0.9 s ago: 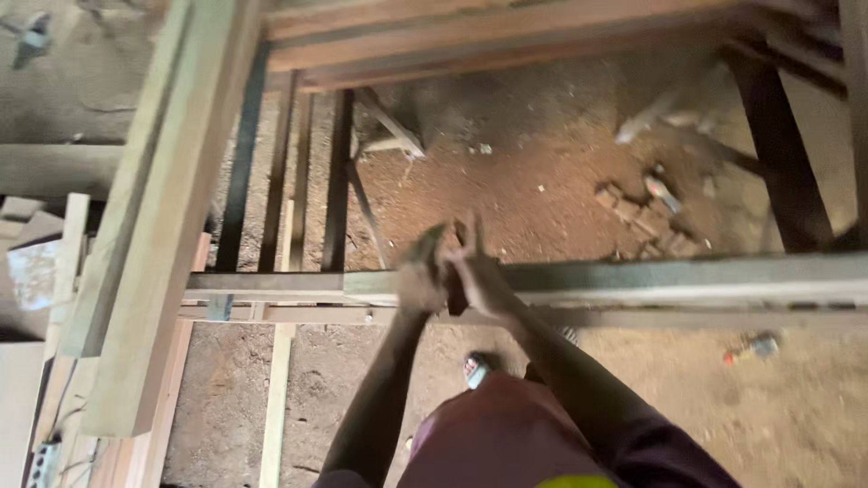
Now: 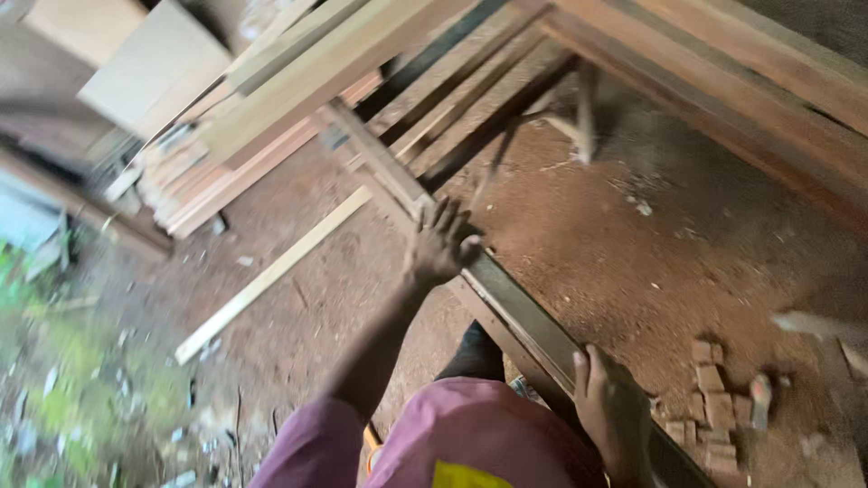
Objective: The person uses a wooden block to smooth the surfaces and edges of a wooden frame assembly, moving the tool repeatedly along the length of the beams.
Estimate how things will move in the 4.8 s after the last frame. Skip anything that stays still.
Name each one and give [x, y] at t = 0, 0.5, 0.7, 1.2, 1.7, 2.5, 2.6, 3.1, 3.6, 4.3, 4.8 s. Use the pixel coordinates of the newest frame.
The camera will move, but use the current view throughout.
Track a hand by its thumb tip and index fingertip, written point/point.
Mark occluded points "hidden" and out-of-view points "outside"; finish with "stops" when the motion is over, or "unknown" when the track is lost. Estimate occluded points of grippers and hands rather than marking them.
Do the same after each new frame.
small dark sanding block: [454, 239] [431, 221] [536, 309] [548, 311] [516, 275] [520, 282] [519, 286] [465, 244] [449, 227] [465, 242] [452, 227]
left hand: [492, 260]/[489, 233] [457, 237]/[454, 233] [540, 313]/[550, 287] [547, 318]/[560, 294] [515, 269]/[513, 254] [530, 276]/[526, 239] [533, 288]/[530, 249] [485, 253]/[481, 226] [479, 248]/[474, 223] [491, 253]/[488, 242] [480, 252]/[473, 254]
right hand: [579, 359]/[593, 352] [561, 378]/[601, 357] [557, 383]/[594, 357] [566, 385]/[596, 354] [570, 382]/[596, 350] [573, 384]/[600, 343] [571, 386]/[602, 343] [551, 385]/[557, 316] [543, 382]/[547, 322] [545, 378]/[549, 318] [549, 376]/[567, 315]

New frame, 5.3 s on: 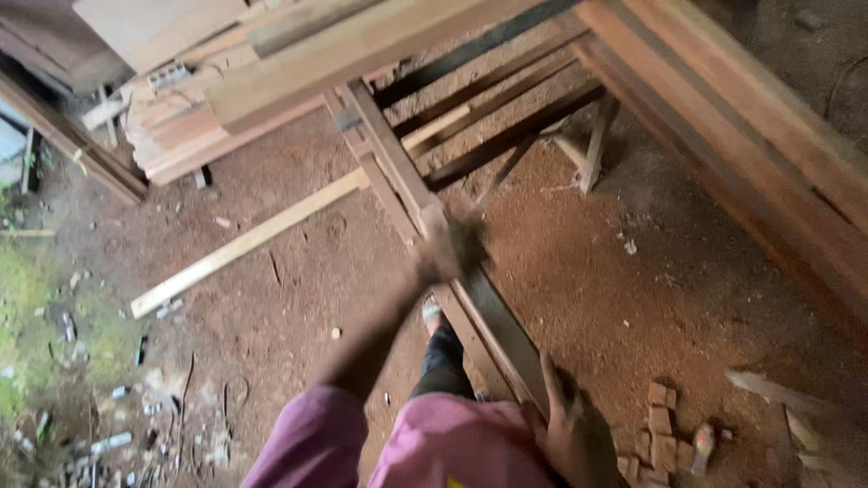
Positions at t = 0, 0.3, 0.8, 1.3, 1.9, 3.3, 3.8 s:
small dark sanding block: [464, 240] [457, 239] [450, 223] [461, 229] [511, 321] [463, 252] [448, 234]
left hand: [490, 263]/[488, 260] [482, 260]/[482, 256] [489, 248]/[489, 237] [491, 260]/[487, 234] [518, 310]/[528, 283] [476, 268]/[493, 246] [474, 253]/[478, 224]

